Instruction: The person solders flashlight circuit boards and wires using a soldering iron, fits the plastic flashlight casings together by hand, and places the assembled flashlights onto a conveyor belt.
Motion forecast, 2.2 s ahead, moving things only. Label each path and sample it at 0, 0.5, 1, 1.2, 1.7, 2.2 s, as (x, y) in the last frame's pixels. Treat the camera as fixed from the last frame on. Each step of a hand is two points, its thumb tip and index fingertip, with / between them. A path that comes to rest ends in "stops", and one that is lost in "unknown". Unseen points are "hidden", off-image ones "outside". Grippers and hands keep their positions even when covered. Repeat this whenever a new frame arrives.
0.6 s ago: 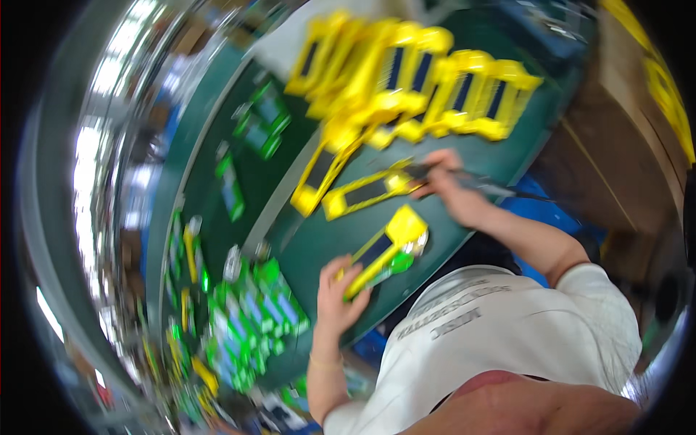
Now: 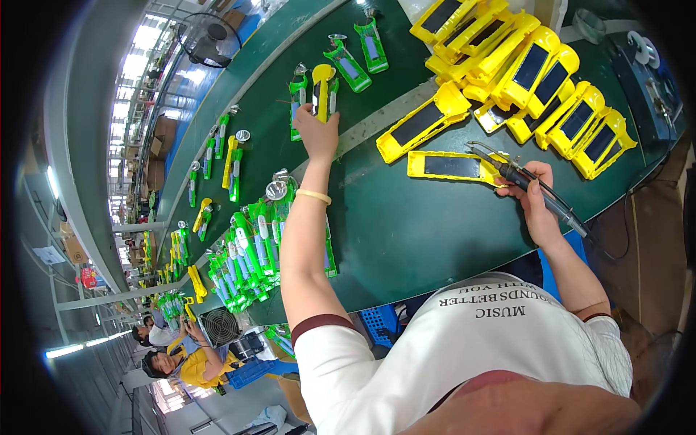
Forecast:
soldering iron: (530, 186) (519, 185) (517, 186) (510, 177) (525, 179) (541, 183)
green flashlight casing with battery and reflector: (348, 67) (341, 70) (329, 87) (414, 218) (435, 221) (442, 222)
yellow casing with solar panel: (455, 167) (455, 167) (455, 167) (448, 188) (465, 207) (466, 192)
left hand: (337, 116)/(311, 110) (350, 76)/(328, 62) (327, 119)/(317, 97) (391, 213)/(389, 188) (377, 220)/(397, 243) (419, 237)/(416, 200)
right hand: (533, 182)/(522, 171) (519, 186)/(511, 174) (507, 182)/(500, 176) (508, 173)/(493, 170) (518, 177)/(509, 173) (521, 181)/(526, 170)

